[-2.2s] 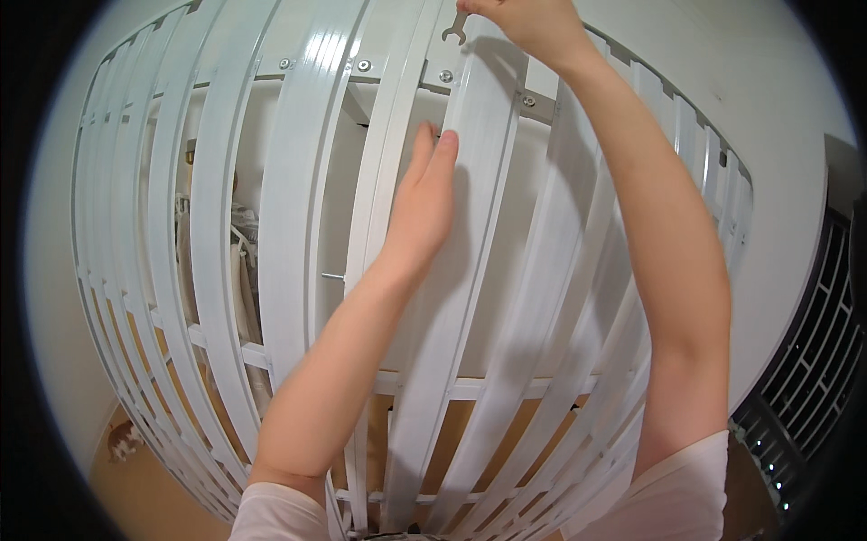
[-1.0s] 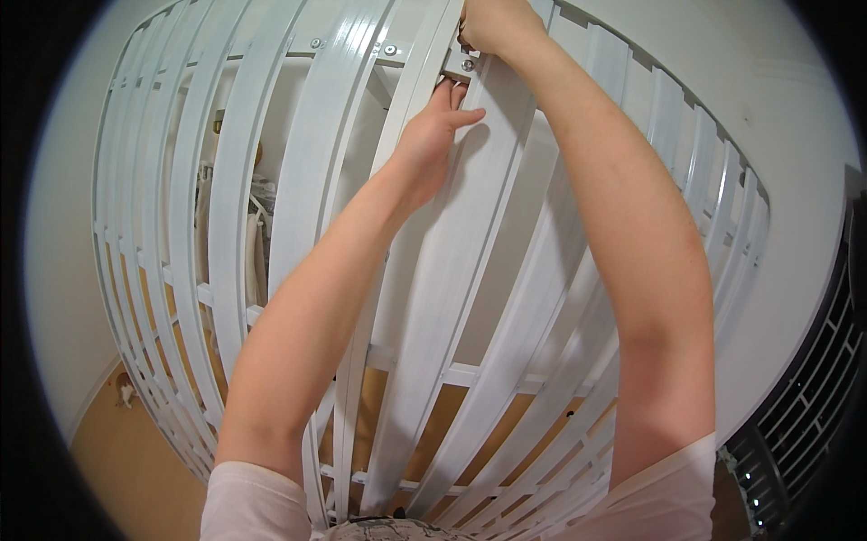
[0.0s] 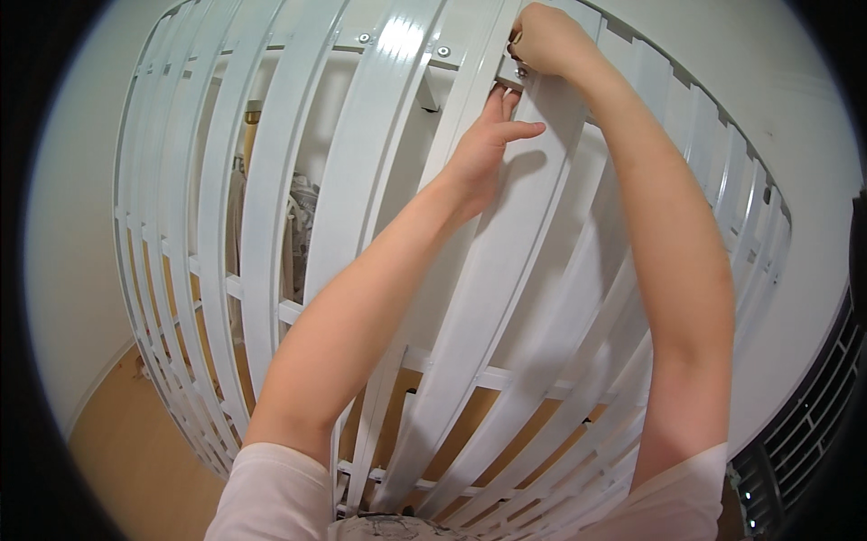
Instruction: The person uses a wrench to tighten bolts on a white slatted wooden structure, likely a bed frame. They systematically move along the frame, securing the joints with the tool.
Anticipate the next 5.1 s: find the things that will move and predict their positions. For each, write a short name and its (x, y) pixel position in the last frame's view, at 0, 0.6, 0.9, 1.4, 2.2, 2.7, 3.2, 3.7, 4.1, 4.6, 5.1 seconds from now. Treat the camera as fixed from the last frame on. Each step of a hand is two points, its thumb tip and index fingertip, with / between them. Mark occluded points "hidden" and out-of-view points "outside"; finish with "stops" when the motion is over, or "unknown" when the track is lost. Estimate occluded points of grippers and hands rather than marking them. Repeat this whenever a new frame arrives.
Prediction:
brass-colored L-shaped hex key: (516, 38) (517, 40) (524, 39) (525, 37) (507, 27) (508, 33) (517, 24) (518, 23) (539, 24) (535, 12) (523, 23)
left hand: (547, 126)/(509, 87) (543, 134)/(507, 86) (544, 133)/(502, 89) (542, 134)/(511, 87) (543, 133)/(502, 85) (543, 136)/(506, 84) (494, 112)/(501, 82) (524, 110)/(503, 100) (525, 95)/(523, 98) (537, 113)/(518, 87) (548, 118)/(515, 80)
right hand: (520, 40)/(521, 42) (530, 45)/(517, 43) (535, 45)/(523, 43) (527, 38)/(518, 37) (507, 25)/(510, 23) (507, 40)/(506, 34) (505, 36)/(500, 29) (524, 16)/(525, 18) (534, 29)/(529, 27) (531, 18)/(524, 13) (523, 30)/(517, 33)

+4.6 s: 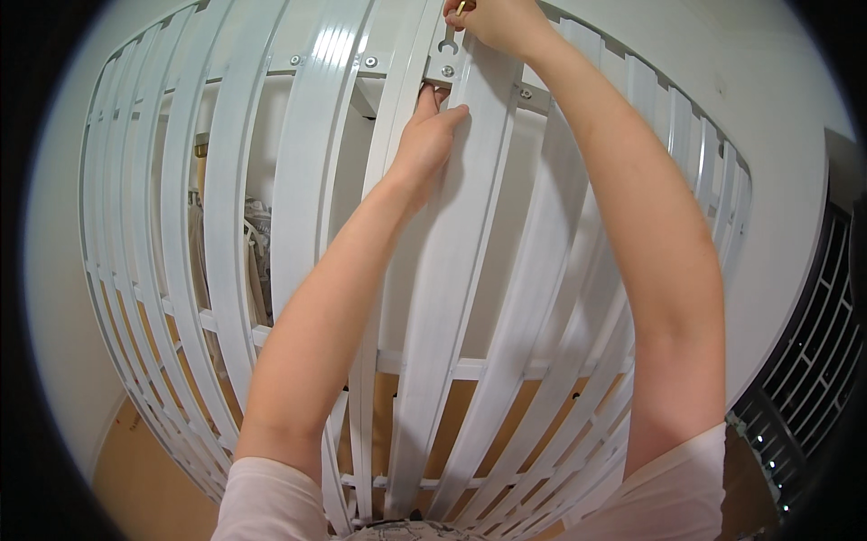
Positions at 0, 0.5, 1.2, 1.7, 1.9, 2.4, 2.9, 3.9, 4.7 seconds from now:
small silver open-end wrench: (448, 37) (451, 46) (447, 46) (450, 50) (447, 50) (441, 52) (443, 50) hidden (439, 53)
brass-colored L-shaped hex key: (461, 8) (452, 20) (443, 25) (447, 28) (443, 41) (440, 39) (455, 31) (462, 69) (464, 68)
left hand: (471, 107)/(452, 84) (481, 110)/(447, 78) (484, 122)/(450, 78) (482, 125)/(447, 82) (480, 128)/(451, 84) (477, 127)/(459, 82) (477, 132)/(457, 80) stops
right hand: (457, 14)/(451, 10) (452, 27)/(447, 31) (449, 25)/(454, 22) (449, 30)/(450, 27) (456, 40)/(457, 41) (445, 43)/(448, 41) (462, 27)/(455, 21) (474, 66)/(466, 61) (469, 70)/(496, 62)

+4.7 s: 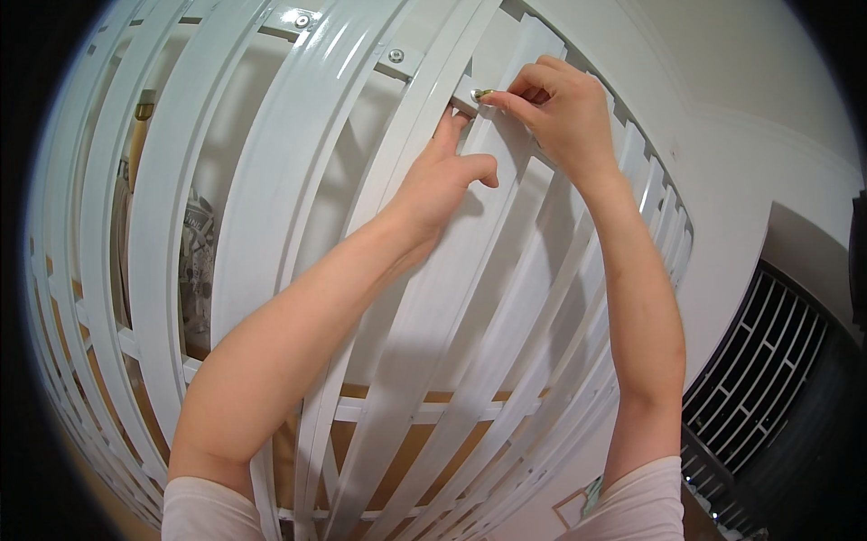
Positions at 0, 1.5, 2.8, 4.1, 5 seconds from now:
brass-colored L-shaped hex key: (484, 93) (477, 92) (463, 117) (460, 116) (471, 94)
left hand: (495, 178)/(465, 103) (472, 109)/(486, 114) (481, 122)/(447, 111) (430, 160)/(431, 111) (443, 123)/(467, 100)
right hand: (490, 98)/(518, 97) (483, 119)/(497, 112) (456, 49)/(486, 47) (468, 79)/(462, 85) (467, 39)/(466, 39)

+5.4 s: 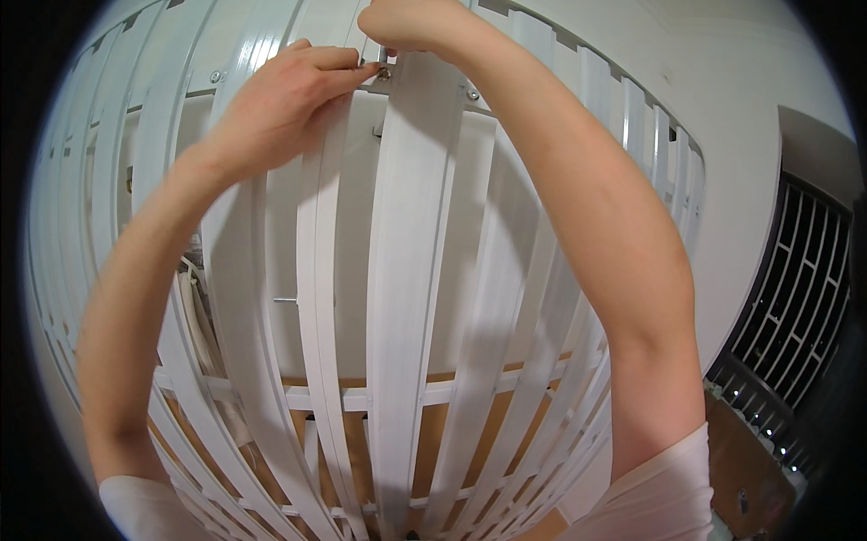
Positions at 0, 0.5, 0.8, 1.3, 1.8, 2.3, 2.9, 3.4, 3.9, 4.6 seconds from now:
small silver open-end wrench: (383, 55) (384, 46) (386, 44) (384, 40) (387, 53) (380, 57) (393, 36) (377, 44) (367, 54) hidden
brass-colored L-shaped hex key: (379, 69) (382, 66) (385, 65) (384, 63) (379, 65) (336, 37) (392, 25) (402, 15) stops
left hand: (331, 93)/(375, 68) (332, 74)/(368, 63) (334, 62)/(380, 58) (329, 54)/(386, 54) (343, 58)/(362, 51) (298, 33)/(323, 17) (370, 30)/(372, 26) (367, 43)/(368, 34) (367, 41)/(360, 35) (360, 35)/(355, 57)
right hand: (368, 20)/(374, 25) (362, 17)/(371, 22) (368, 19)/(377, 20) (360, 7)/(368, 15) (385, 34)/(388, 47) (382, 38)/(385, 41) (378, 101)/(373, 89) (366, 107)/(365, 84) (446, 27)/(466, 18) outside/(409, 13)

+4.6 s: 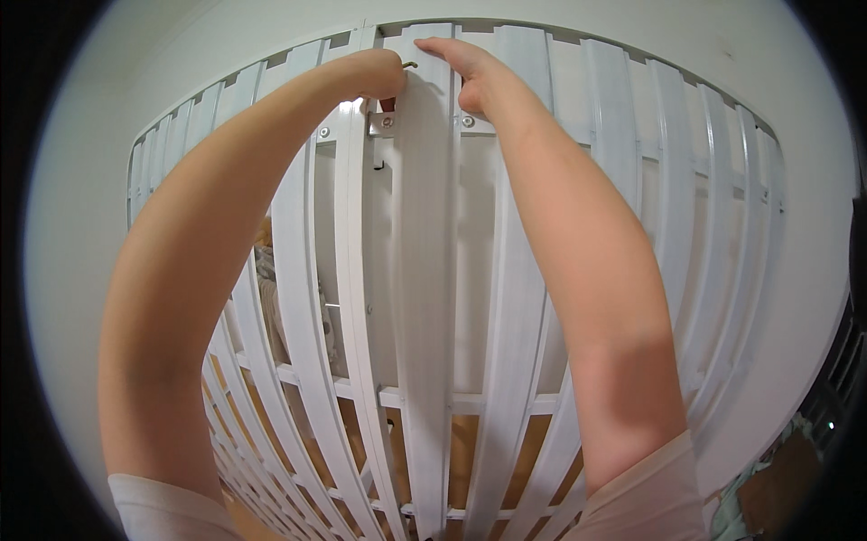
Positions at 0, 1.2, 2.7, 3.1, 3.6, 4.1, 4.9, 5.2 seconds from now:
small silver open-end wrench: hidden hidden hidden outside hidden hidden (488, 70) (478, 77)
brass-colored L-shaped hex key: (408, 65) (377, 48) hidden hidden hidden hidden (466, 123) (457, 131)
left hand: (379, 87)/(383, 105) (377, 81)/(373, 69) outside outside outside (465, 520)/(466, 522) (461, 140)/(465, 114) (436, 129)/(442, 126)
right hand: (415, 44)/(422, 54) (412, 42)/(410, 51) outside outside outside outside (502, 57)/(487, 53) (469, 52)/(457, 52)

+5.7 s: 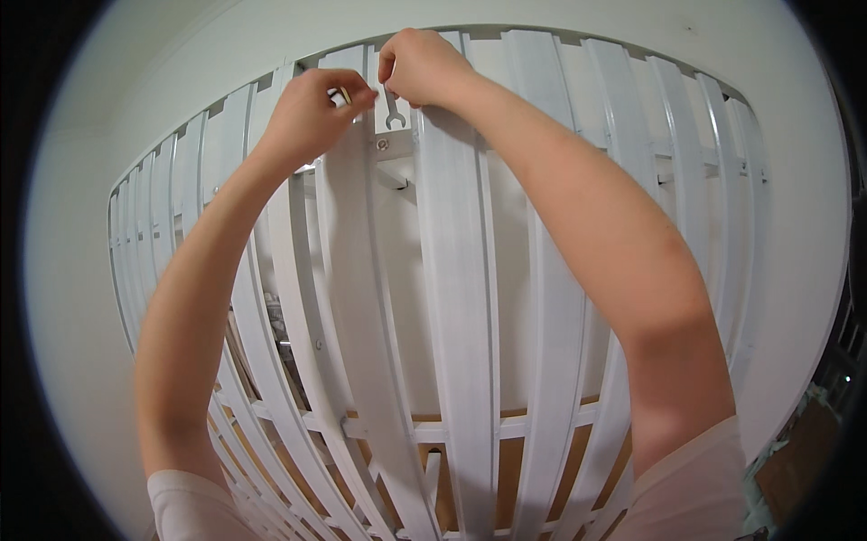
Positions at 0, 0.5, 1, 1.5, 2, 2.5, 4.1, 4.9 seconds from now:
brass-colored L-shaped hex key: (344, 95) (384, 240) (415, 212) (421, 219) (418, 219) stops
left hand: (368, 98)/(364, 91) (401, 208)/(394, 192) (412, 171)/(398, 150) (415, 176)/(398, 151) stops
right hand: (400, 81)/(389, 85) (393, 98)/(384, 109) (394, 111)/(400, 116) (401, 109)/(407, 116) (391, 108)/(392, 120) (394, 108)/(393, 123) (395, 101)/(390, 118) (389, 116)/(391, 133)

